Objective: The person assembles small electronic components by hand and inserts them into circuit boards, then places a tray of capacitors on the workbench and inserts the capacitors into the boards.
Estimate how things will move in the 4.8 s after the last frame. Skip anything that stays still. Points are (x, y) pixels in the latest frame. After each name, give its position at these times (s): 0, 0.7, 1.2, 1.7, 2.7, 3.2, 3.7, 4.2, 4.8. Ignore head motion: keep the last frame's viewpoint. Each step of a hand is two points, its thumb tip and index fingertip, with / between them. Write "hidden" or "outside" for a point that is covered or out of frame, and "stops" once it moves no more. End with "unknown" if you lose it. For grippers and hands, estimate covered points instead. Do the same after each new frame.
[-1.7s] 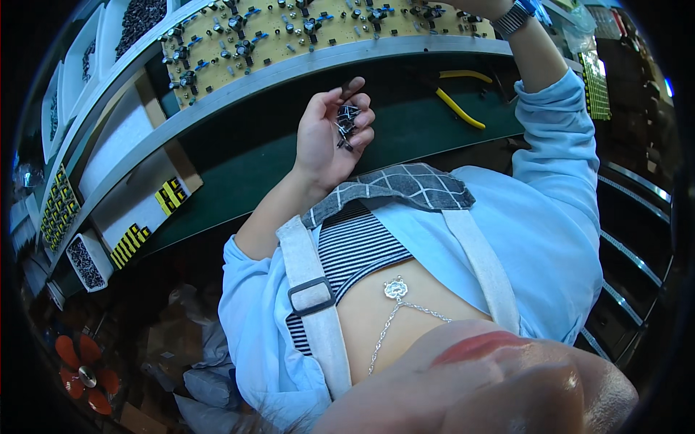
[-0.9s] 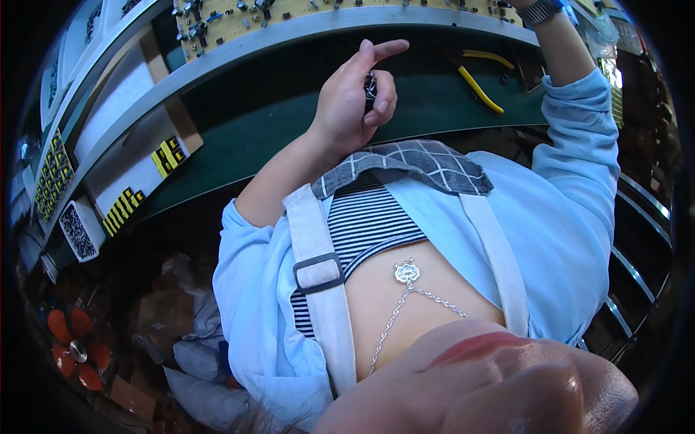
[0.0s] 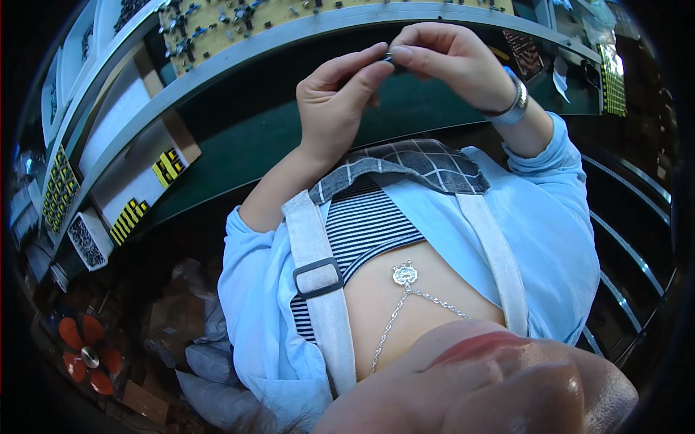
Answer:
handful of small black components: (357, 96) (344, 99) (355, 92) (362, 90) hidden hidden (391, 88) (393, 96) hidden
left hand: (382, 74)/(377, 41) (328, 51)/(359, 49) (352, 52)/(378, 51) (361, 55)/(387, 51) (406, 73)/(409, 49) (386, 46)/(408, 67) (392, 53)/(412, 52) (409, 62)/(423, 60) (419, 73)/(425, 72)
right hand: (403, 67)/(386, 62) outside outside outside (427, 62)/(403, 70) (416, 70)/(414, 47) outside outside outside

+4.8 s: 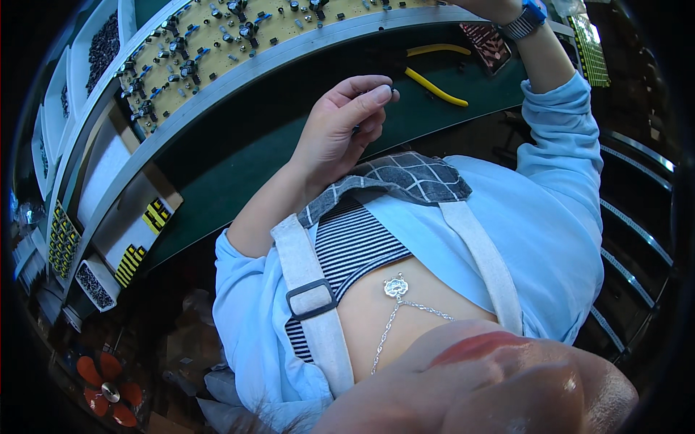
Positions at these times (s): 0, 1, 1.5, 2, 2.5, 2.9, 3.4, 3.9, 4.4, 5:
handful of small black components: hidden (330, 101) (334, 107) (345, 110) (355, 113) (357, 116) (349, 113) (351, 119) (343, 117) (332, 116)
small black component with leads: (389, 88) (380, 83) (383, 83) (361, 76) hidden hidden hidden hidden hidden hidden
left hand: (383, 89)/(391, 86) (374, 94)/(366, 69) (373, 97)/(373, 76) (344, 68)/(366, 73) (352, 72)/(373, 66) (358, 72)/(381, 67) (333, 68)/(372, 60) (328, 70)/(367, 44) (378, 107)/(372, 65) (374, 102)/(369, 76)
right hand: outside (391, 81)/(385, 92) (395, 91)/(386, 91) (381, 82)/(366, 65) outside outside outside (367, 87)/(356, 80) (385, 81)/(379, 89) (392, 75)/(382, 81)

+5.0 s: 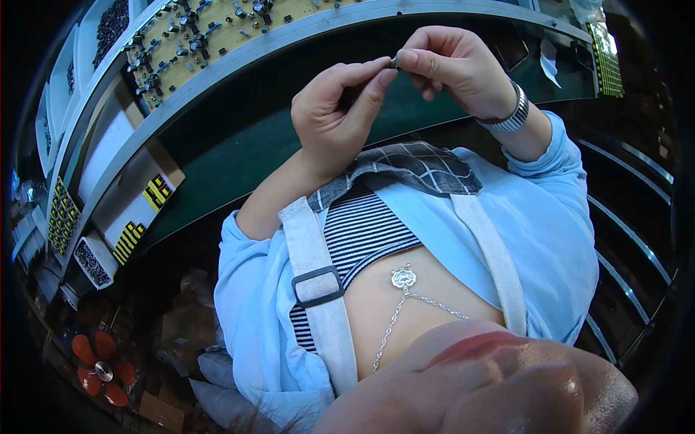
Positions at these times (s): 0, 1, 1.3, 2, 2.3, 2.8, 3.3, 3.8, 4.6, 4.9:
handful of small black components: (349, 98) (375, 100) (369, 99) (366, 101) (367, 95) (369, 95) (367, 88) (374, 92) hidden hidden
small black component with leads: hidden hidden hidden hidden hidden (371, 70) (380, 51) (392, 53) (410, 69) (407, 57)
left hand: (394, 87)/(390, 60) (372, 53)/(395, 49) (371, 53)/(398, 55) (361, 51)/(398, 58) (338, 34)/(404, 49) (329, 30)/(409, 53) (357, 38)/(381, 49) (368, 44)/(398, 53) (418, 87)/(409, 55) (386, 65)/(396, 60)
right hand: (414, 61)/(402, 67) outside outside outside (399, 15)/outside (390, 80)/(379, 71) (392, 48)/(387, 39) (415, 59)/(405, 42) (427, 72)/(411, 77) (420, 76)/(414, 58)

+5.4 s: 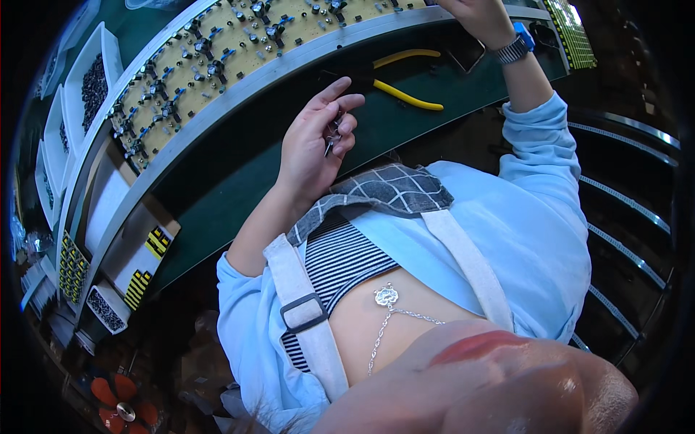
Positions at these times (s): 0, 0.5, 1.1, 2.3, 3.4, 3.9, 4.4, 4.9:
handful of small black components: (332, 132) (328, 135) (288, 142) hidden (343, 124) (335, 124) (319, 140) hidden
left hand: (330, 91)/(347, 81) (321, 95)/(340, 83) (262, 103)/(289, 90) (332, 129)/(323, 96) (329, 97)/(349, 82) (326, 91)/(354, 86) (303, 93)/(335, 73) (292, 95)/(324, 73)
right hand: outside outside (393, 2)/outside (352, 116)/(334, 110) outside outside outside (330, 103)/(317, 97)

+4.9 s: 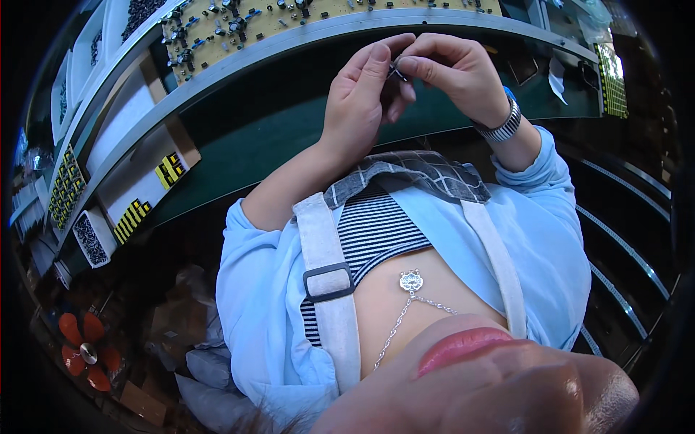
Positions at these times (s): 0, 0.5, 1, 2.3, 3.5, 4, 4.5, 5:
white tray of green capacitors: (61, 101) (61, 101) (61, 101) (61, 101) hidden (46, 113) (50, 113) hidden
small black component with leads: (396, 71) (413, 67) (422, 73) hidden hidden hidden hidden hidden
left hand: (382, 50)/(411, 43) (396, 76)/(411, 75) (416, 90)/(414, 62) (395, 67)/(411, 64) (66, 237)/(67, 232) (52, 112)/(45, 103) (55, 94)/(55, 93) (39, 186)/(35, 194)
right hand: (411, 71)/(398, 61) (422, 80)/(405, 64) (436, 77)/(426, 85) outside (387, 108)/(376, 100) (386, 110)/(373, 102) (388, 114)/(379, 107) (369, 100)/(351, 89)

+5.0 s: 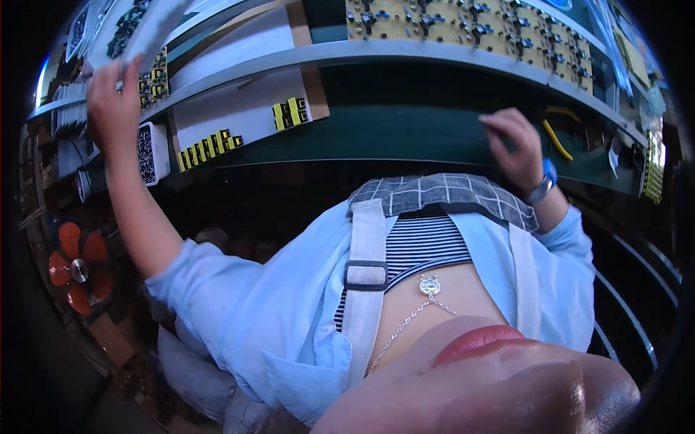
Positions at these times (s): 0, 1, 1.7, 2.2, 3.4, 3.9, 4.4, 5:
white tray of green capacitors: (132, 27) (433, 110) (428, 120) stops
left hand: (136, 63)/(124, 68) (391, 173)/(397, 156) (444, 41)/(437, 29) (448, 37)/(446, 29) (417, 148)/(427, 138) (417, 146)/(437, 135) (395, 25)/(392, 21) (390, 22)/(396, 13)
right hand: (491, 132)/(484, 118) (466, 132)/(451, 120) (471, 125)/(465, 109) (463, 124)/(451, 104) (510, 41)/(508, 37) (499, 39)/(508, 39) (463, 133)/(456, 117) (456, 153)/(449, 141)

